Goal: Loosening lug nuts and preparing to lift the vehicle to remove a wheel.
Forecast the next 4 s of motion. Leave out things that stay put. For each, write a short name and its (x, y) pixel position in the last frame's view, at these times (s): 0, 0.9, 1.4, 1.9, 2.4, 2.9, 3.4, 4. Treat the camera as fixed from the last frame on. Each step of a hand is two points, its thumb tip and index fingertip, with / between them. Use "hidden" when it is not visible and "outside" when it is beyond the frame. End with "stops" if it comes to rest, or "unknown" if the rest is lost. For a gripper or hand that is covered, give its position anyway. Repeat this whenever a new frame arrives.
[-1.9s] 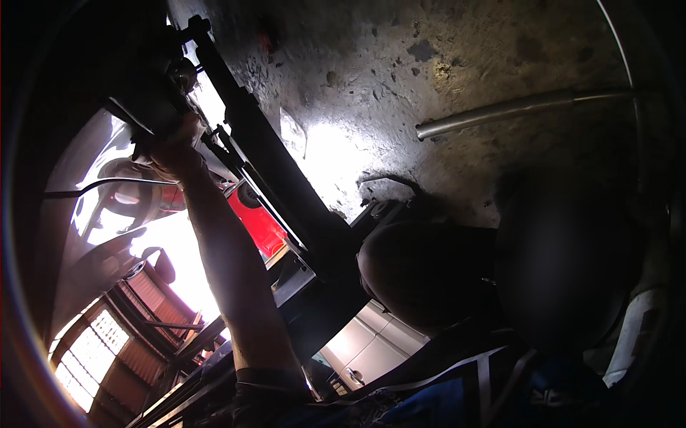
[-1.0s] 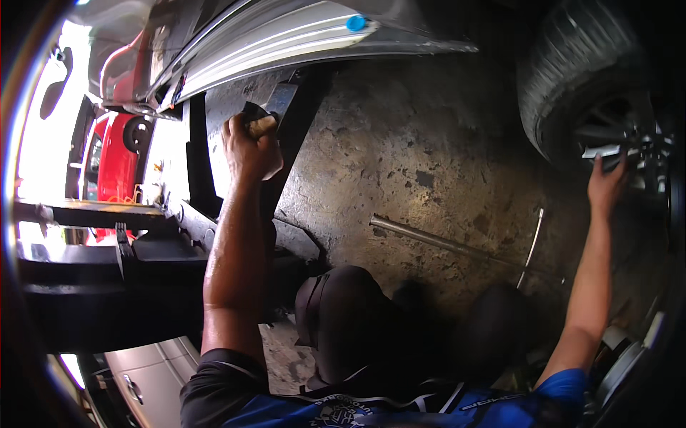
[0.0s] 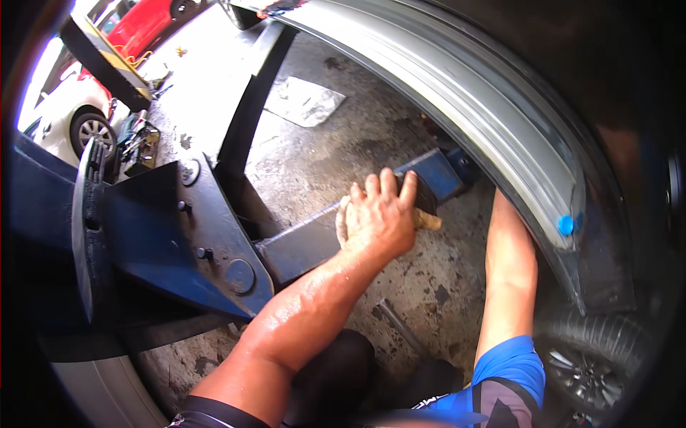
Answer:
cross lug wrench with extension pipe: (413, 340) (413, 340) (413, 340) (413, 340) (413, 340) (448, 380) (468, 405) (481, 418)
dirty beige rag: (424, 220) (426, 220) (423, 219) (421, 217) (431, 259) (436, 285) hidden hidden
black rubber sleeve: (422, 196) (421, 195) (421, 195) (420, 195) (412, 182) (448, 279) (450, 332) (447, 381)
left hand: (401, 216)/(405, 173) (403, 213)/(405, 171) (412, 223)/(406, 172) (421, 222)/(408, 170) (409, 207)/(406, 156) (434, 286)/(446, 271) (431, 378)/(444, 361) (436, 382)/(441, 372)
right hand: (503, 127)/(514, 121) (513, 145)/(517, 142) (500, 176)/(493, 158) (510, 176)/(535, 146) (436, 397)/(449, 401) (440, 382)/(446, 386) (471, 397)/(460, 394) (483, 412)/(479, 413)

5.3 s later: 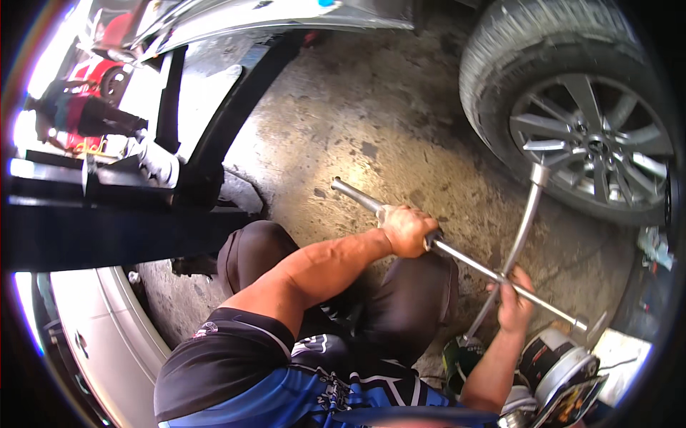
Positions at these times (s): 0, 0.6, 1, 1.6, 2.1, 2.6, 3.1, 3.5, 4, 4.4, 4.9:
cross lug wrench with extension pipe: (503, 280) (525, 277) (380, 214) (228, 112) (220, 125) (211, 128) (209, 131) (210, 142) (210, 146) (193, 139) (202, 145)
dirty beige rag: (384, 215) (341, 171) (221, 128) hidden hidden hidden hidden hidden hidden hidden hidden
black rubber sleeve: (433, 238) (436, 205) (297, 149) (186, 161) (178, 176) (159, 155) (159, 159) (157, 172) (160, 173) (135, 146) (136, 138)
left hand: (424, 240)/(428, 230) (409, 208)/(415, 197) (275, 155)/(282, 144) (187, 171)/(188, 167) (176, 173)/(176, 173) (164, 165)/(166, 165) (161, 165)/(160, 158) (158, 177)/(160, 175) (166, 191)/(161, 184) (147, 157)/(146, 148) (145, 140)/(145, 138)
right hand: (503, 282)/(510, 261) (566, 315)/(580, 293) (438, 269)/(444, 257) (265, 137)/(277, 133) (264, 147)/(275, 144) (257, 157)/(268, 157) (250, 160)/(258, 163) (255, 178)/(261, 182) (250, 184)/(253, 187) (241, 174)/(245, 178) (246, 187)/(247, 189)

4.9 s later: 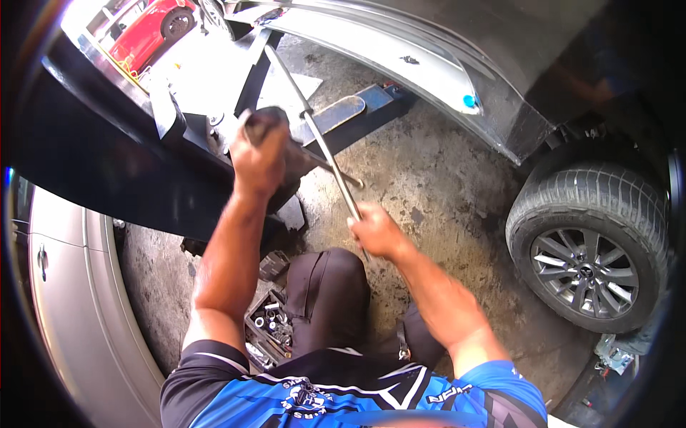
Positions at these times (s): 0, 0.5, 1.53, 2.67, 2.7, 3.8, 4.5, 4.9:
cross lug wrench with extension pipe: (333, 168) (343, 188) (282, 117) (394, 249) (396, 250) (341, 162) (324, 162) (310, 145)
dirty beige rag: hidden hidden hidden (352, 186) (354, 187) (271, 245) (285, 220) (295, 203)
black rubber sleeve: (268, 119) (321, 156) (250, 81) (361, 177) (363, 179) (255, 212) (296, 220) hidden
left hand: (277, 128)/(281, 127) (323, 155)/(323, 154) (263, 85)/(264, 88) (347, 151)/(352, 157) (350, 152)/(354, 158) (258, 220)/(257, 216) (298, 231)/(294, 210) (353, 194)/(354, 184)
right hand: (347, 220)/(345, 221) (357, 242)/(355, 236) (323, 181)/(322, 185) (406, 296)/(406, 277) (406, 293)/(411, 271) (353, 187)/(344, 179) (365, 224)/(359, 208) (350, 202)/(349, 199)

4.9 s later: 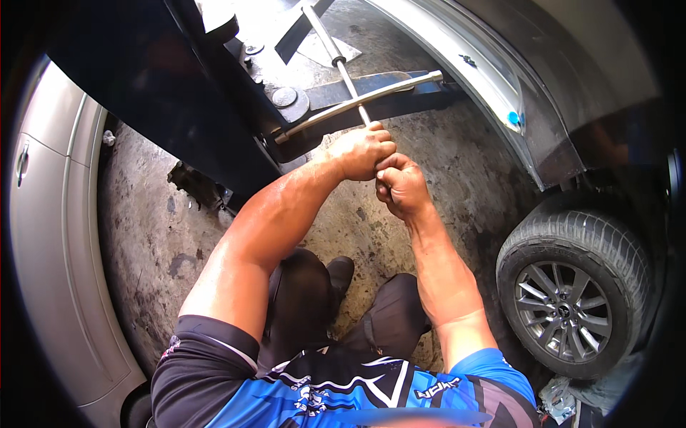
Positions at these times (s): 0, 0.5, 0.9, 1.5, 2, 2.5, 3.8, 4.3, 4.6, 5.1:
cross lug wrench with extension pipe: (357, 102) (358, 108) (347, 124) (338, 109) (335, 117) (332, 133) stops
dirty beige rag: (319, 156) (321, 157) (322, 152) (325, 146) hidden hidden (312, 198) (357, 195) (354, 185) (359, 210)
left hand: (383, 165)/(387, 155) (380, 175)/(380, 166) (365, 194)/(365, 186) (372, 179)/(371, 171) (358, 187)/(360, 177) (350, 206)/(351, 197) (306, 171)/(314, 179) (360, 162)/(371, 174) (346, 141)/(374, 166) (362, 157)/(363, 163)
right hand: (380, 172)/(381, 168) (380, 185)/(383, 179) (364, 206)/(367, 205) (372, 184)/(378, 179) (364, 193)/(368, 188) (350, 218)/(355, 213) (348, 196)/(350, 191) (364, 198)/(358, 182) (362, 216)/(371, 173) (354, 210)/(351, 189)

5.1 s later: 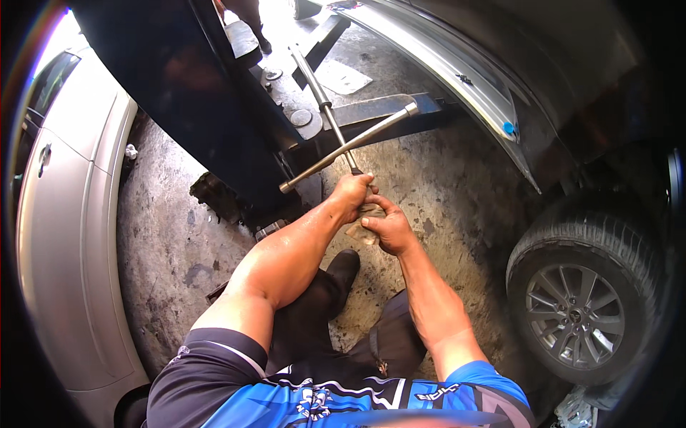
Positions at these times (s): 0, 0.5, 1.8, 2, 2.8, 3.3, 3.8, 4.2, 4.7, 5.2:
cross lug wrench with extension pipe: (345, 148) (343, 133) (351, 162) (356, 137) (362, 127) (357, 143) (357, 159) (373, 137) (360, 145) (355, 139)
dirty beige rag: (368, 219) (365, 205) (369, 254) (366, 219) (374, 214) (374, 227) (369, 252) (377, 219) (367, 233) (371, 226)
black rubber sleeve: (357, 173) (356, 156) (365, 199) (366, 167) (372, 160) (369, 176) (366, 195) (378, 167) (367, 178) (366, 163)
left hand: (370, 172)/(371, 178) (374, 167)/(375, 173) (380, 195)/(376, 205) (380, 176)/(379, 186) (383, 170)/(380, 175) (378, 182)/(372, 186) (378, 203)/(370, 197) (385, 178)/(380, 180) (378, 184)/(369, 188) (374, 176)/(368, 179)
right hand: (362, 218)/(360, 200) (364, 203)/(365, 192) (366, 235)/(369, 224) (370, 209)/(371, 198) (374, 203)/(377, 193) (373, 213)/(378, 200) (373, 230)/(376, 218) (382, 210)/(385, 199) (372, 215)/(375, 203) (370, 211)/(374, 198)

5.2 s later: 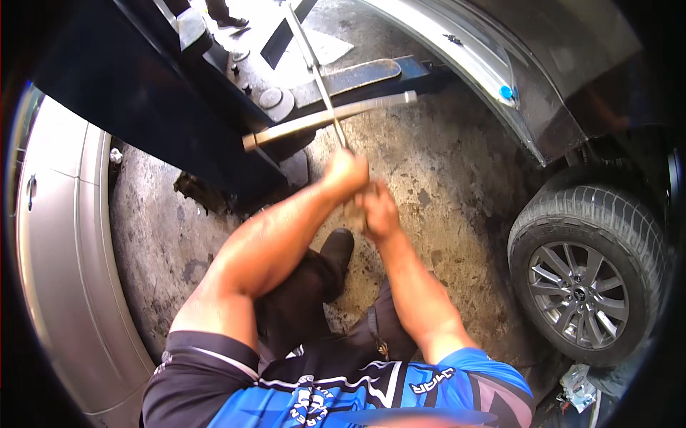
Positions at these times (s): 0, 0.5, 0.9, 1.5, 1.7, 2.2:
cross lug wrench with extension pipe: (332, 114) (332, 95) (332, 123) (346, 136) (354, 131) (380, 184)
dirty beige rag: (358, 209) (355, 178) (352, 222) (364, 236) (367, 232) (396, 286)
black rubber sleeve: (348, 139) (346, 122) (346, 160) (358, 174) (365, 171) (392, 242)
left hand: (357, 153)/(352, 156) (356, 133)/(353, 142) (357, 170)/(348, 167) (365, 183)/(356, 182) (376, 180)/(369, 181) (356, 81)/(347, 96)
right hand: (355, 193)/(359, 178) (359, 169)/(361, 153) (356, 205)/(358, 187) (364, 221)/(366, 207) (370, 224)/(374, 210) (395, 286)/(401, 277)

